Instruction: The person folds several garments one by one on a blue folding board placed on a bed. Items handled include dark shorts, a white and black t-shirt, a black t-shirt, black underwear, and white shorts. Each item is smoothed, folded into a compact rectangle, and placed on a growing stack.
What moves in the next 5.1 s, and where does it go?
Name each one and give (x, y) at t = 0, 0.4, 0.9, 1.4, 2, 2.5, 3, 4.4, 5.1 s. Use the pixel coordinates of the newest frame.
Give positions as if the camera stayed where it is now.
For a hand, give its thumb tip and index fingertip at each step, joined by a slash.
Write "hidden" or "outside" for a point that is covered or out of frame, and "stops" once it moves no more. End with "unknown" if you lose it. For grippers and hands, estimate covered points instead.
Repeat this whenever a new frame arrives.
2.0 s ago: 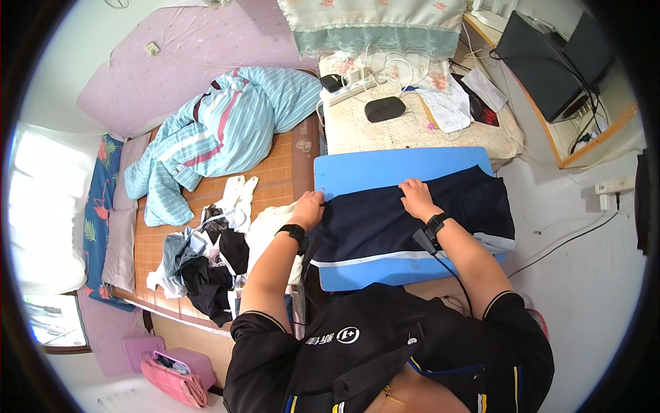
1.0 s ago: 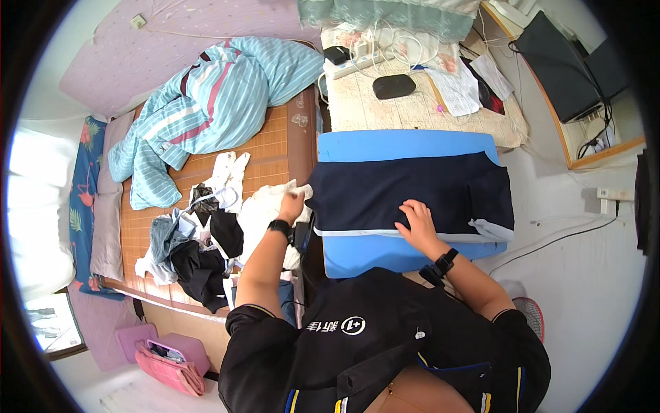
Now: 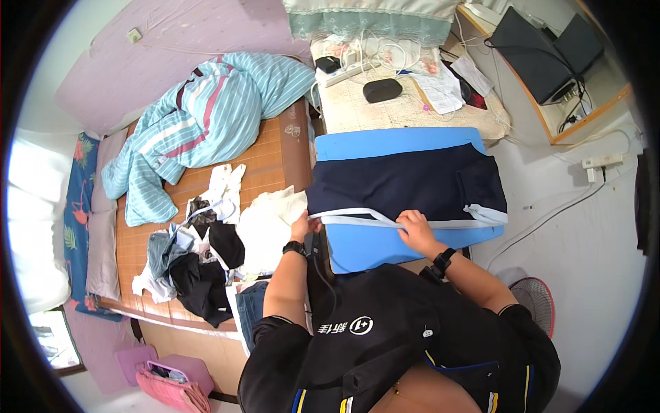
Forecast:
navy trousers with light blue stripe: (397, 188) (398, 185) (396, 174) (404, 184) (441, 180) (440, 178) (439, 182) (402, 188) (395, 192)
left hand: (306, 210)/(311, 213) (314, 206)/(322, 209) (282, 174)/(285, 176) (272, 199)/(273, 202) (407, 211)/(404, 195) (366, 207)/(365, 185) (386, 201)/(386, 176) (377, 199)/(371, 204) (356, 201)/(343, 200)
right hand: (402, 229)/(400, 221) (407, 231)/(411, 214) (410, 212)/(416, 187) (405, 223)/(409, 201) (433, 200)/(423, 203) (429, 195)/(434, 176) (470, 189)/(473, 185) (426, 200)/(427, 186) (415, 223)/(423, 214)

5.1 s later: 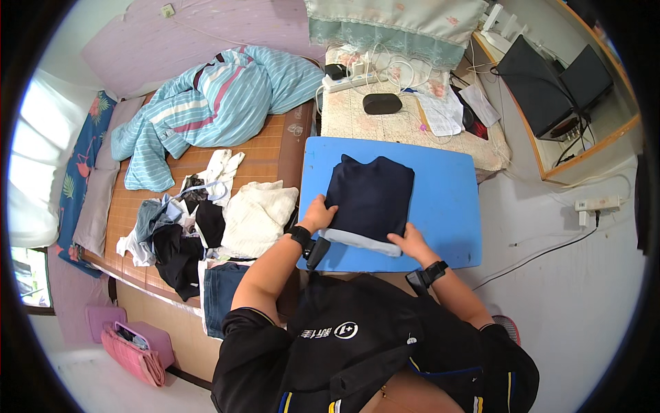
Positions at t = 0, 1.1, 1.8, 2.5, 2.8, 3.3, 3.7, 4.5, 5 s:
navy trousers with light blue stripe: (370, 201) (349, 225) (254, 220) (252, 220) (253, 221) stops
white t-shirt with black sleeves: (210, 222) (210, 222) (210, 222) (210, 222) (210, 222) (210, 222) (205, 208) (262, 88) (372, 191)
left hand: (333, 205)/(322, 201) (312, 220)/(304, 219) (239, 237)/(237, 239) (266, 259)/(251, 243) (260, 244)/(250, 238) (214, 234)/(208, 232) (209, 208)/(212, 207) (233, 166)/(209, 142) (348, 217)/(345, 205)
right hand: (387, 236)/(398, 229) (377, 217)/(384, 204) (270, 202)/(268, 193) (277, 251)/(261, 228) (281, 253)/(266, 231) (250, 218)/(252, 214) (243, 220)/(242, 210) (310, 77)/(306, 63) (441, 229)/(447, 219)

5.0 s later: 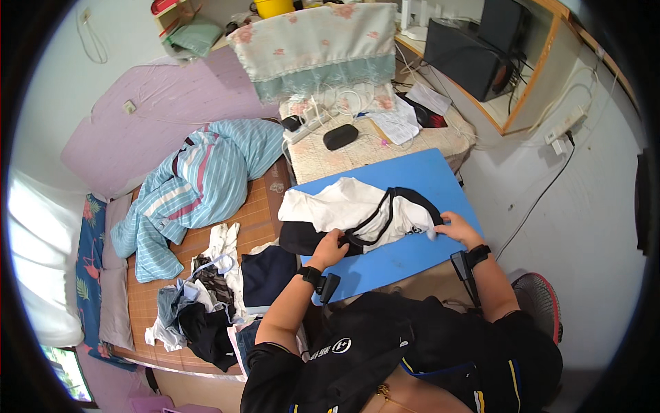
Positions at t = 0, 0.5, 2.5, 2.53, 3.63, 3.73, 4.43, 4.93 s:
white t-shirt with black sleeves: (359, 215) (362, 215) (412, 123) (410, 134) (375, 206) (375, 206) (373, 204) (382, 203)
left hand: (347, 245)/(341, 236) (355, 250)/(348, 247) (295, 171)/(303, 158) (301, 186)/(307, 175) (295, 266)/(299, 277) (292, 265)/(298, 273) (278, 262)/(288, 260) (268, 258)/(271, 262)
right hand: (433, 224)/(436, 213) (416, 195)/(417, 191) (505, 144)/(498, 140) (498, 155)/(491, 153) (453, 211)/(461, 208) (462, 212)/(465, 210) (457, 204)/(460, 205) (494, 219)/(494, 220)

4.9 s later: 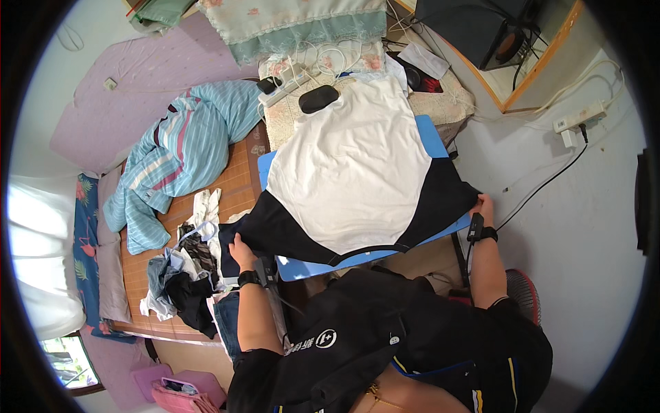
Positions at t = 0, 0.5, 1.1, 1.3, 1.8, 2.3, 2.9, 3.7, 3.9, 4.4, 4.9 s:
left hand: (237, 233)/(241, 236) (322, 249)/(321, 241) (296, 257)/(296, 253) (293, 265)/(292, 262) (322, 190)/(326, 181) (315, 213)/(314, 198) (304, 276)/(307, 257) (338, 245)/(338, 241) (337, 244)/(338, 239) (337, 245)/(337, 243) (307, 263)/(312, 249)
right hand: (480, 196)/(480, 197) (394, 228)/(382, 220) (426, 224)/(426, 222) (432, 225)/(433, 224) (403, 236)/(403, 233) (425, 236)/(427, 230) (425, 235)/(422, 224) (417, 245)/(410, 229) (417, 244)/(409, 230) (416, 238)/(413, 235) (421, 247)/(411, 231)

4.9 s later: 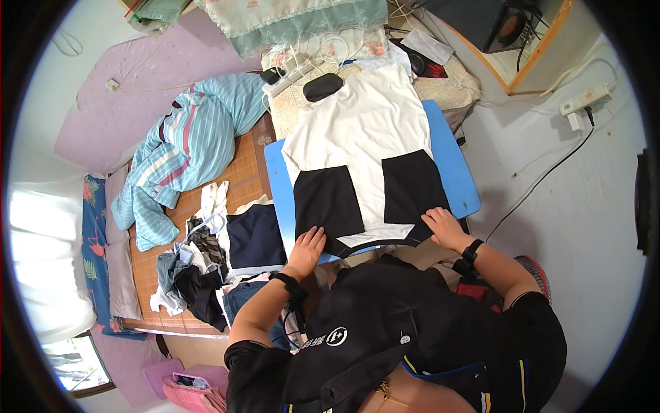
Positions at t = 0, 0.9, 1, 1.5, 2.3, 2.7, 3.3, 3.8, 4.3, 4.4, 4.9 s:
white t-shirt with black sleeves: (363, 157) (367, 193) (364, 187) (363, 176) stops
left hand: (319, 250)/(324, 236) (326, 256)/(331, 257) (318, 216)/(325, 216) (284, 177)/(279, 184) (271, 179)/(267, 185) (272, 186)/(265, 186) (307, 227)/(298, 233) (303, 223)/(292, 222) (287, 234)/(283, 233) (289, 231)/(284, 225) (328, 228)/(322, 205)
right hand: (434, 235)/(425, 218) (439, 231)/(441, 233) (436, 192)/(437, 196) (431, 153)/(438, 150) (444, 156)/(448, 158) (445, 154)/(449, 158) (436, 194)/(444, 198) (439, 197)/(447, 198) (443, 194)/(453, 191) (444, 195)/(457, 188) (443, 173)/(438, 162)

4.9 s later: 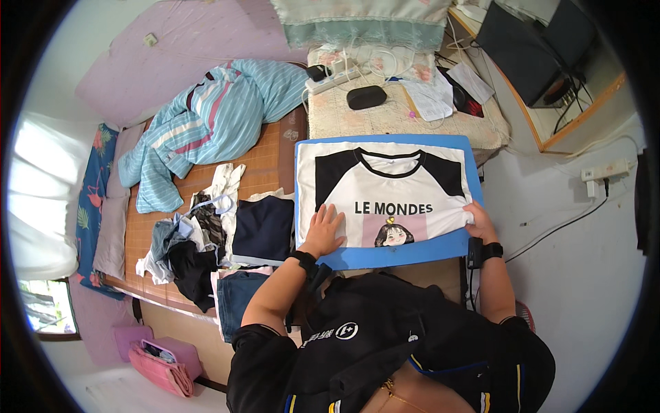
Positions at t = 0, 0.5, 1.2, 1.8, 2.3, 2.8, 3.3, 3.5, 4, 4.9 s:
white t-shirt with black sleeves: (386, 196) (342, 189) (337, 194) (338, 202) (337, 202) (347, 176) (402, 141) (387, 175) (368, 200) (352, 210)
left hand: (342, 237)/(342, 213) (293, 226)/(296, 228) (308, 234)/(304, 240) (313, 253)/(308, 259) (307, 247)/(302, 248) (270, 158)/(285, 145) (328, 127)/(344, 123) (319, 176)/(327, 175) (326, 206)/(321, 191) (310, 226)/(311, 230)
right hand: (463, 210)/(461, 198) (323, 208)/(323, 187) (375, 241)/(375, 230) (391, 242)/(387, 231) (392, 241)/(387, 231) (438, 162)/(432, 147) (477, 168)/(471, 156) (406, 234)/(397, 226) (393, 201)/(393, 183) (390, 209)/(401, 204)

